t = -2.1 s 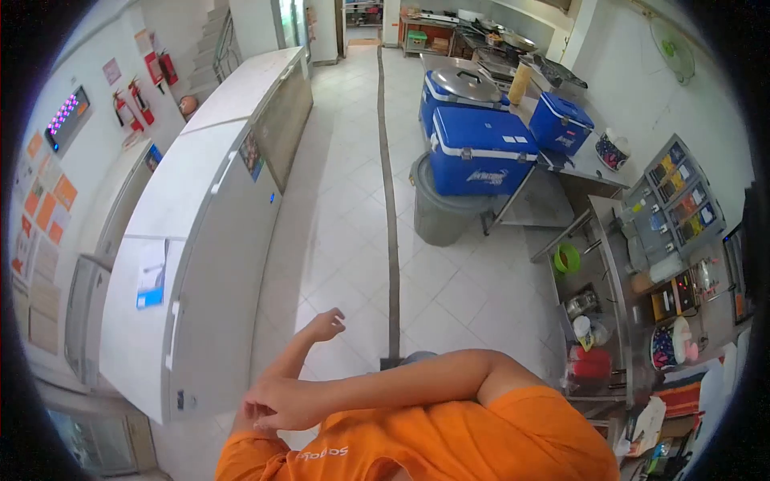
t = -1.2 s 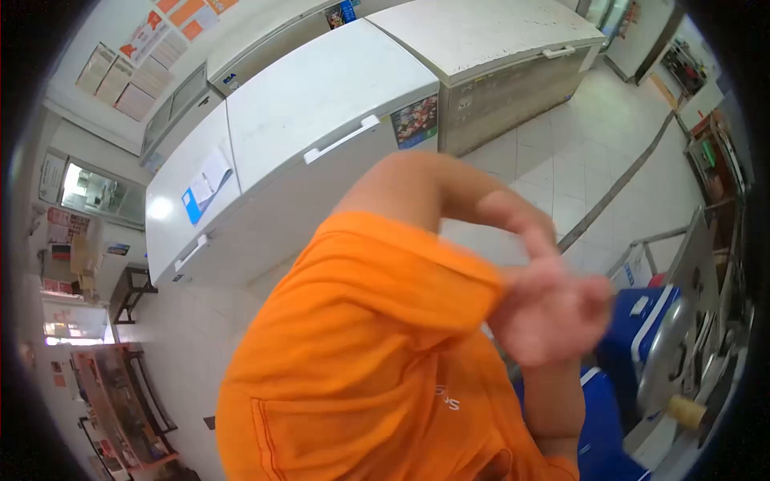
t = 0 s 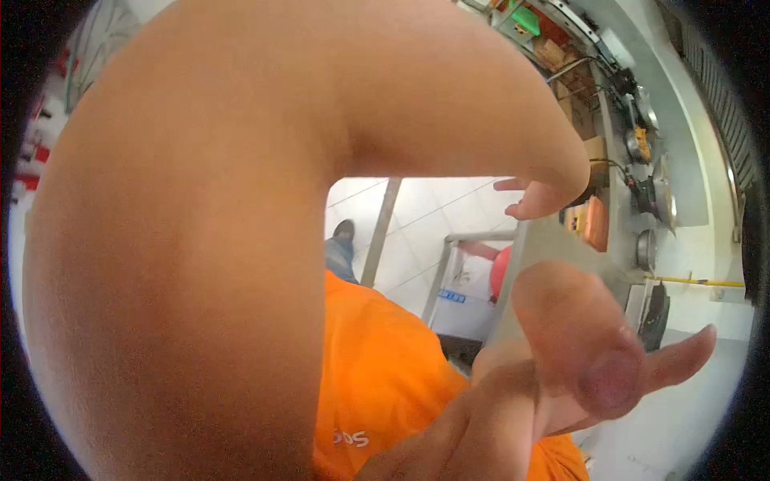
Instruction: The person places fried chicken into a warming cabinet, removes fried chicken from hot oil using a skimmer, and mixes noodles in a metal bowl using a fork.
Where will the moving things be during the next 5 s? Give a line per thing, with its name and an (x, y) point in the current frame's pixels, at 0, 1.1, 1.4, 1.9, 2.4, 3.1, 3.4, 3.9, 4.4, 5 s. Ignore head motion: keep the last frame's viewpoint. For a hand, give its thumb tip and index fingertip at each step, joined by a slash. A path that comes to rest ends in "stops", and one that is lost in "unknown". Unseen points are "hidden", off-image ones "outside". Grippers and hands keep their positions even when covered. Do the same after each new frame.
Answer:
large metal strainer of fried chicken: hidden (643, 141) (643, 141) (643, 141) (645, 140) (644, 125) (644, 129) (645, 137) stops
small wire mesh skimmer: hidden hidden hidden hidden hidden (665, 135) (685, 146) (667, 172) (666, 182) (669, 180)
left hand: (506, 199)/(501, 193) (457, 72)/(451, 74) (497, 47)/(491, 47) (636, 94)/(631, 96) (633, 110)/(630, 108) (626, 86)/(625, 85) (627, 89)/(626, 88) (631, 100)/(630, 99) stops
right hand: (665, 295)/(485, 265) (578, 85)/(577, 91) (589, 80)/(588, 84) (646, 139)/(650, 146) (644, 148)/(643, 149) (657, 141)/(660, 143) (676, 151)/(678, 154) (679, 187)/(677, 190) (670, 192)/(669, 192) (670, 192)/(672, 195)

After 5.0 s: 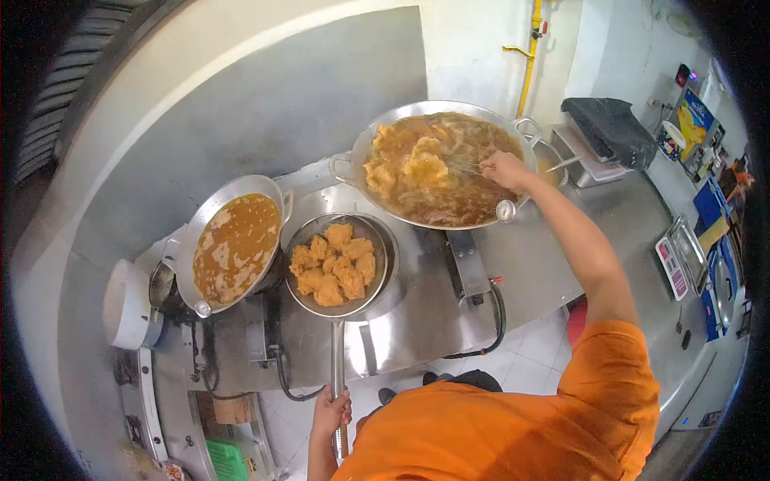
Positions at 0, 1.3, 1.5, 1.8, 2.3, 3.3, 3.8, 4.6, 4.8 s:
large metal strainer of fried chicken: (337, 265) (331, 284) (326, 288) (323, 292) (342, 274) hidden hidden hidden hidden
small wire mesh skimmer: (427, 168) (440, 156) (390, 171) (340, 232) hidden hidden hidden hidden hidden
left hand: (348, 394)/(345, 393) (345, 420)/(341, 419) (338, 428)/(334, 426) (329, 430)/(326, 427) (336, 391)/(334, 392) (680, 419)/(680, 414) unknown
right hand: (484, 172)/(479, 161) (515, 188)/(510, 185) (482, 223)/(480, 211) (432, 304)/(424, 289) (458, 415)/(466, 392) outside (666, 453)/(662, 456) (722, 369)/(721, 370) (727, 352)/(726, 354)

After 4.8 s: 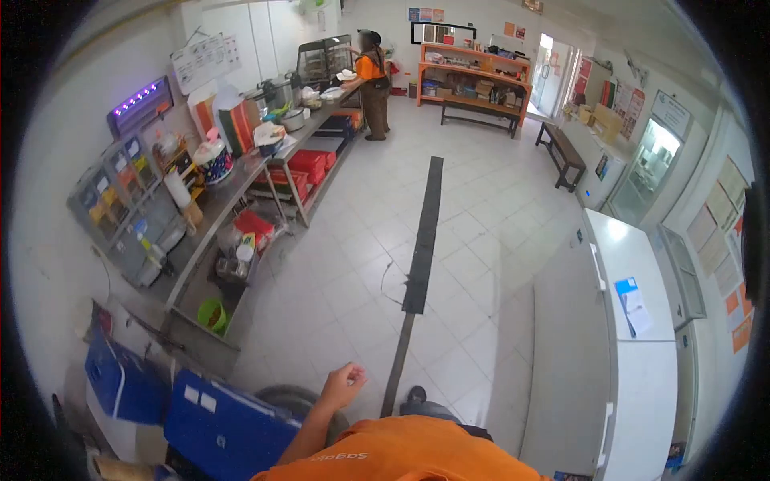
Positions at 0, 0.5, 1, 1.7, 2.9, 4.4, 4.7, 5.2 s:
left hand: (363, 379)/(359, 375) (329, 338)/(326, 345) (347, 158)/(346, 161) (347, 163)/(346, 169) (354, 98)/(353, 99) (365, 81)/(366, 81) (373, 75)/(373, 75) (391, 53)/(389, 51)
right hand: (484, 454)/(483, 458) (452, 227)/(451, 229) (445, 212)/(446, 216) (399, 119)/(398, 120) (387, 28)/(384, 27) (384, 43)/(385, 42) (397, 61)/(400, 60) (424, 47)/(429, 46)

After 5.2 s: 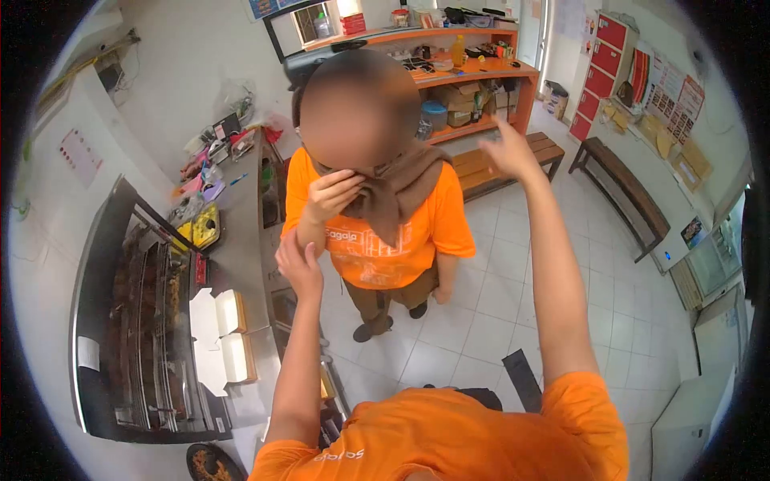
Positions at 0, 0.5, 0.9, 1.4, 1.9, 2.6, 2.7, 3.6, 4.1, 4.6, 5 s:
small orange sauce packet: hidden hidden hidden hidden hidden hidden hidden hidden hidden (267, 248) (284, 344)
left hand: (311, 244)/(290, 230) (331, 205)/(314, 198) (311, 258)/(296, 253) (253, 265)/(248, 262) (232, 222)/(230, 224) (226, 210)/(225, 214) (230, 209)/(230, 211) (305, 178)/(313, 180) (340, 176)/(348, 178) (348, 255)/(353, 258) (390, 316)/(394, 315)
right hand: (483, 147)/(494, 124) (485, 259)/(489, 253) (402, 255)/(404, 250) (308, 256)/(311, 253) (272, 207)/(274, 209) (229, 167)/(230, 167) (212, 163)/(212, 164) (172, 188)/(171, 193) (180, 183)/(183, 182) (249, 224)/(245, 222) (261, 338)/(260, 335)

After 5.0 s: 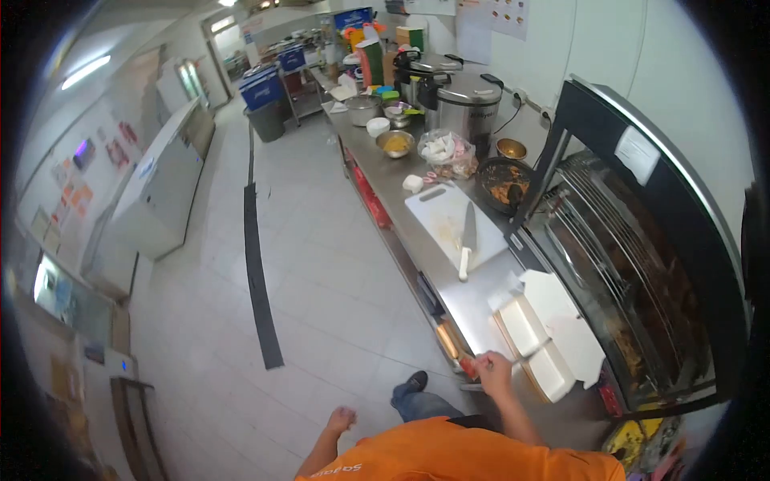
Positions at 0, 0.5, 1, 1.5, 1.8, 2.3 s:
small orange sauce packet: (470, 367) (463, 193) (467, 185) stops
metal bowl of noodles: (395, 144) (395, 144) (395, 144) (389, 147) (385, 149) (402, 201)
metal fork: hidden (409, 149) (409, 149) (399, 150) (386, 147) (375, 193)
left hand: (353, 412)/(352, 414) (298, 323)/(295, 324) (376, 138)/(377, 136) (376, 141)/(381, 140) (372, 138)/(381, 139) (388, 175)/(398, 175)
right hand: (477, 361)/(482, 363) (453, 168)/(460, 173) (401, 145)/(407, 143) (397, 148)/(401, 150) (379, 147)/(381, 149) (355, 198)/(364, 193)

